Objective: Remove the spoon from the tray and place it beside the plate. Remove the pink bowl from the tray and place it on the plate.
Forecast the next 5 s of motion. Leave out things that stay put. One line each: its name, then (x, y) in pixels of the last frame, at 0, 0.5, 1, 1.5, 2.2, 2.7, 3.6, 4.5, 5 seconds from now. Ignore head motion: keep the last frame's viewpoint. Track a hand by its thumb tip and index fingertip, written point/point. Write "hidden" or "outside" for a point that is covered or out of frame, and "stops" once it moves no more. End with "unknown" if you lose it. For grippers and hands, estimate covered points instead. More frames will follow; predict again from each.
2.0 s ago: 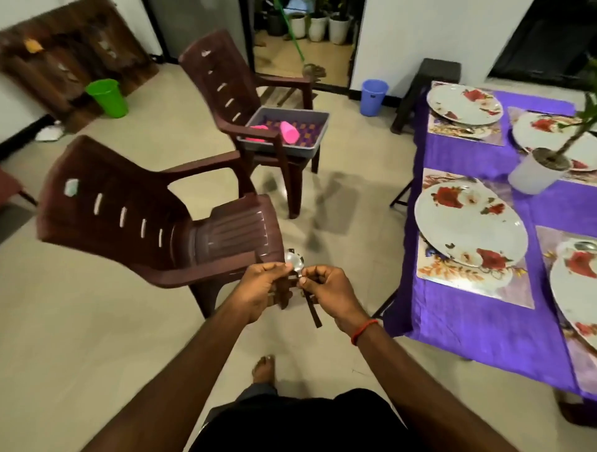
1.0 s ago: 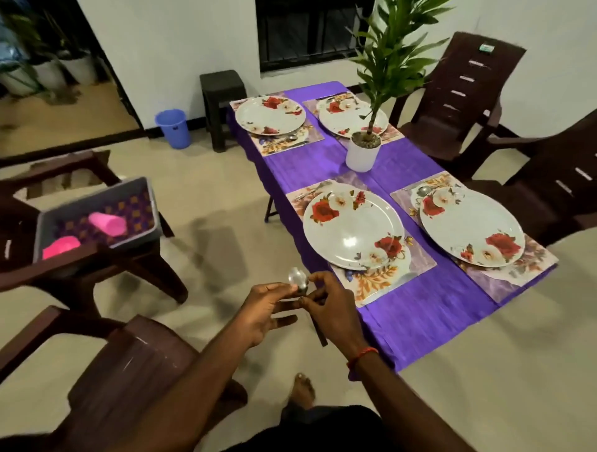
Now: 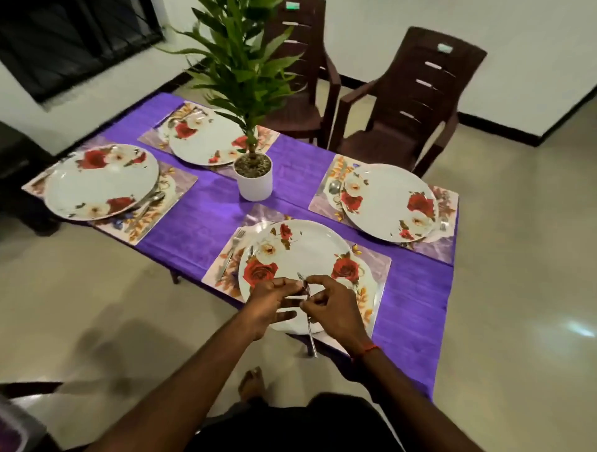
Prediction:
metal spoon: (308, 312) (328, 296) (357, 302) (358, 300) (359, 301) (350, 327) hidden hidden hidden
left hand: (301, 284)/(305, 287) (320, 272)/(326, 279) (318, 266)/(323, 274) (315, 269)/(320, 277) (309, 263)/(313, 270) (282, 232)/(280, 233) (104, 276)/(71, 261) outside outside
right hand: (306, 304)/(307, 281) (328, 295)/(339, 278) (357, 299)/(367, 291) (359, 294)/(366, 290) (357, 295)/(368, 290) (301, 250)/(308, 234) (106, 272)/(117, 244) outside outside

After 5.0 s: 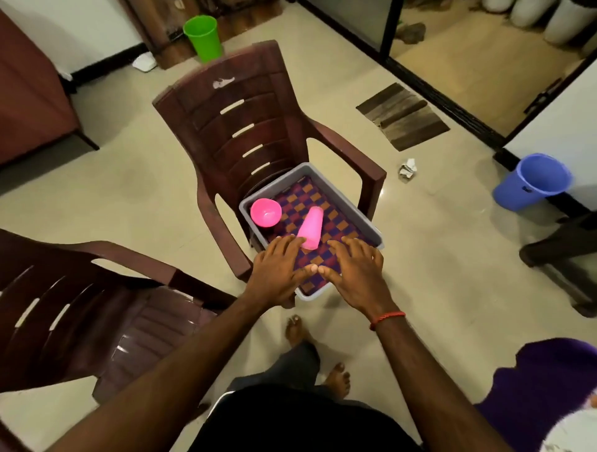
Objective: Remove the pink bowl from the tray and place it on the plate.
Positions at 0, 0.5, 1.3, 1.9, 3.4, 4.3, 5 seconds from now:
pink bowl (base of nested stack): (266, 212) (266, 212) (266, 211) (268, 218) (333, 192) (497, 244) (580, 324)
left hand: (316, 265)/(301, 238) (285, 215)/(268, 204) (266, 196)/(250, 196) (265, 208)/(250, 199) (328, 152)/(337, 173) (545, 201)/(526, 237) outside
right hand: (318, 265)/(332, 243) (287, 220)/(289, 208) (278, 214)/(282, 207) (275, 211)/(274, 201) (354, 188)/(358, 173) (490, 256)/(560, 222) outside

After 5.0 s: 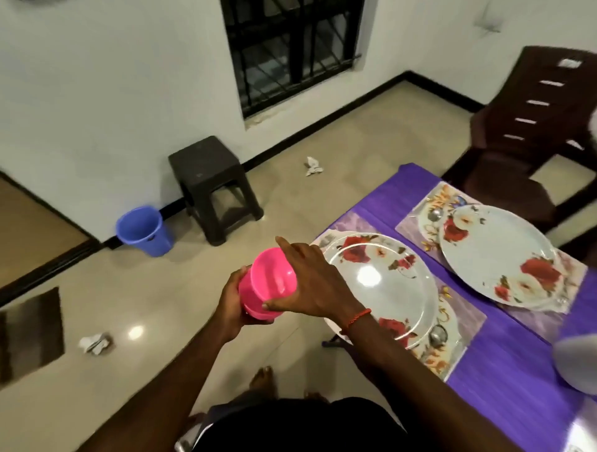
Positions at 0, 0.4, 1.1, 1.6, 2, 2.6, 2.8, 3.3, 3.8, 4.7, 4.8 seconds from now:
pink bowl: (274, 274) (333, 234) (404, 276) (411, 270) (413, 268) (416, 273) stops
pink bowl: hidden hidden hidden hidden hidden hidden hidden hidden (266, 107) (348, 59) (357, 53)
pink bowl (base of nested stack): (256, 300) (293, 250) (342, 232) (352, 232) (351, 231) (312, 201) (276, 188) (234, 159) (256, 125) (333, 81) (341, 78)
left hand: (250, 270)/(262, 272) (284, 226)/(298, 240) (338, 208)/(347, 220) (350, 212)/(362, 226) (349, 210)/(360, 224) (312, 185)/(320, 196) (279, 169)/(287, 184) (232, 136)/(249, 159) (266, 95)/(273, 124) (338, 63)/(344, 76) (346, 61)/(351, 72)
right hand: (263, 305)/(279, 235) (308, 253)/(349, 208) (379, 279)/(428, 262) (389, 269)/(437, 259) (390, 262)/(441, 248) (293, 210)/(326, 178) (255, 197)/(288, 164) (214, 166)/(241, 134) (253, 119)/(277, 90) (333, 67)/(361, 47) (341, 61)/(371, 43)

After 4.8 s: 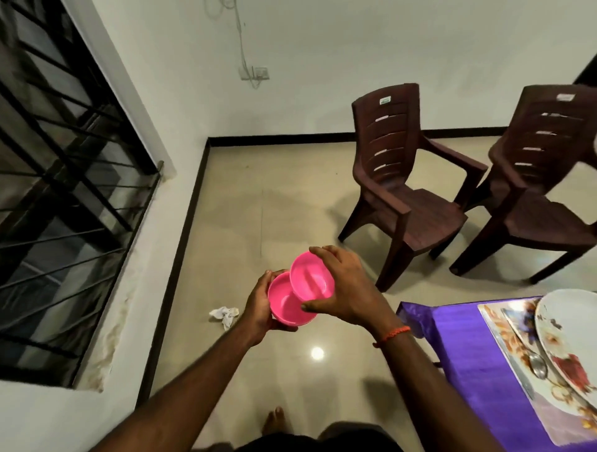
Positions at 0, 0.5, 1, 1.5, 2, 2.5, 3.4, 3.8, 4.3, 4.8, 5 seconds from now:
pink bowl: (312, 277) (345, 217) (398, 179) (461, 175) (529, 214) outside outside outside outside outside outside
pink bowl (base of nested stack): (287, 302) (324, 229) (373, 187) (432, 169) (500, 196) (576, 241) outside outside outside outside outside
left hand: (272, 273)/(290, 279) (317, 201)/(330, 213) (375, 160)/(384, 178) (440, 144)/(446, 165) (522, 173)/(517, 201) outside/(593, 246) outside outside outside outside outside
right hand: (300, 308)/(313, 245) (332, 226)/(352, 185) (384, 175)/(412, 150) (440, 158)/(483, 146) (505, 184)/(566, 186) (586, 230)/outside outside outside outside outside outside

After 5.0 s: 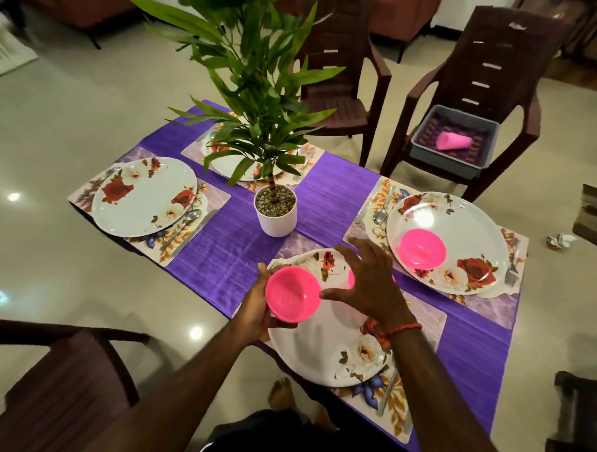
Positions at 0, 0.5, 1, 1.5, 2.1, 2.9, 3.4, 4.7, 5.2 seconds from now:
pink bowl: hidden hidden hidden hidden (81, 205) (150, 184) (176, 179) stops
pink bowl (base of nested stack): (293, 294) (251, 306) (172, 286) (91, 271) (63, 219) (100, 174) (113, 164) (47, 129) outside
left hand: (263, 264)/(291, 270) (224, 277)/(253, 281) (141, 258)/(178, 263) (54, 244)/(107, 250) (39, 189)/(80, 198) (74, 147)/(105, 169) (95, 141)/(123, 153) (35, 119)/(54, 131) outside/(4, 119)
right hand: (318, 293)/(337, 246) (251, 344)/(246, 272) (166, 315)/(163, 253) (76, 299)/(92, 239) (58, 227)/(75, 177) (126, 194)/(152, 160) (148, 183)/(175, 164) (37, 149)/(52, 110) outside

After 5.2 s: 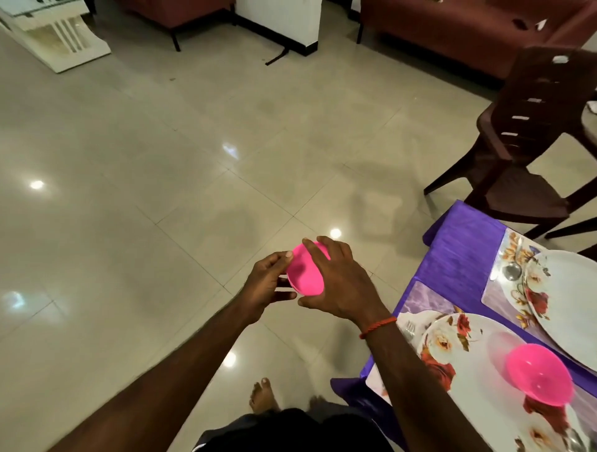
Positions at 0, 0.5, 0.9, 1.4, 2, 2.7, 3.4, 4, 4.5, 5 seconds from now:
pink bowl (base of nested stack): (307, 269) (309, 209) (337, 159) (375, 118) (429, 95) (513, 101) (581, 127) outside outside outside
left hand: (292, 253)/(299, 261) (297, 194)/(302, 203) (327, 146)/(330, 156) (369, 104)/(369, 118) (426, 85)/(425, 96) (517, 87)/(511, 102) (590, 125)/(583, 133) outside outside outside
right hand: (297, 300)/(308, 236) (298, 235)/(313, 181) (321, 174)/(344, 136) (356, 130)/(383, 101) (408, 101)/(449, 79) (489, 98)/(536, 93) (559, 113)/outside outside outside outside

